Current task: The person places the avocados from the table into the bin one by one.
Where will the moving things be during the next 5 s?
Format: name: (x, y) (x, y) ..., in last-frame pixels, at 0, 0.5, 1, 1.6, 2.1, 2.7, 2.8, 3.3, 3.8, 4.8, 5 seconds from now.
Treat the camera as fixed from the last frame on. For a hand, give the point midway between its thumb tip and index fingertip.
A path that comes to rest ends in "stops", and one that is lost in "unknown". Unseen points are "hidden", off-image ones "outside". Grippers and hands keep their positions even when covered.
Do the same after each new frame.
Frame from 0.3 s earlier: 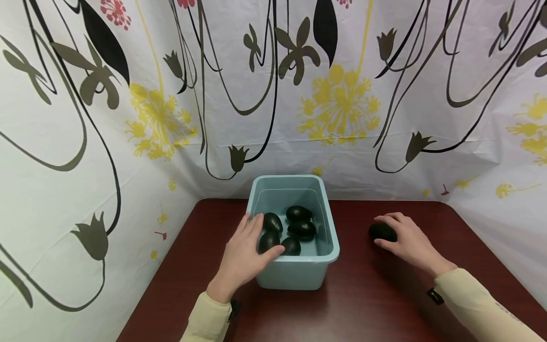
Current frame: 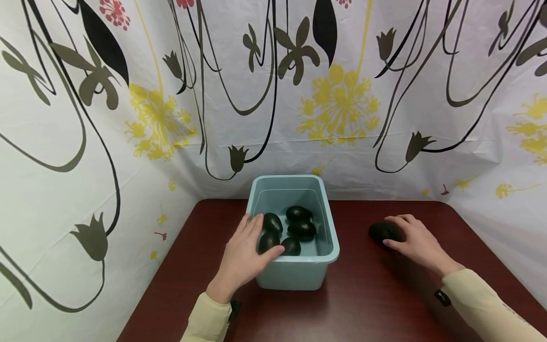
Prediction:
dark green avocado: (386, 233) (385, 232) (384, 232) (383, 232) (382, 236) (378, 235) (377, 234) (374, 230) (371, 227) (364, 217) (362, 215)
right hand: (389, 231) (389, 230) (385, 231) (384, 233) (384, 236) (378, 234) (378, 234) (373, 230) (371, 227) (365, 216) (365, 215)

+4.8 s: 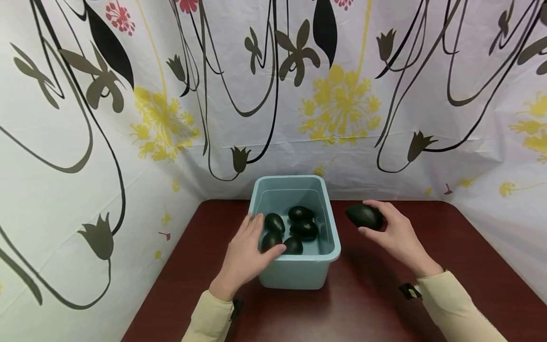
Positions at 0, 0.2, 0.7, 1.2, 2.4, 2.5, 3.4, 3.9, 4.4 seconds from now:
dark green avocado: (365, 217) (364, 215) (362, 209) (354, 200) (318, 182) (315, 182) (301, 196) (299, 201) (299, 202)
right hand: (367, 216) (366, 214) (364, 208) (357, 199) (321, 181) (318, 181) (303, 195) (300, 200) (300, 202)

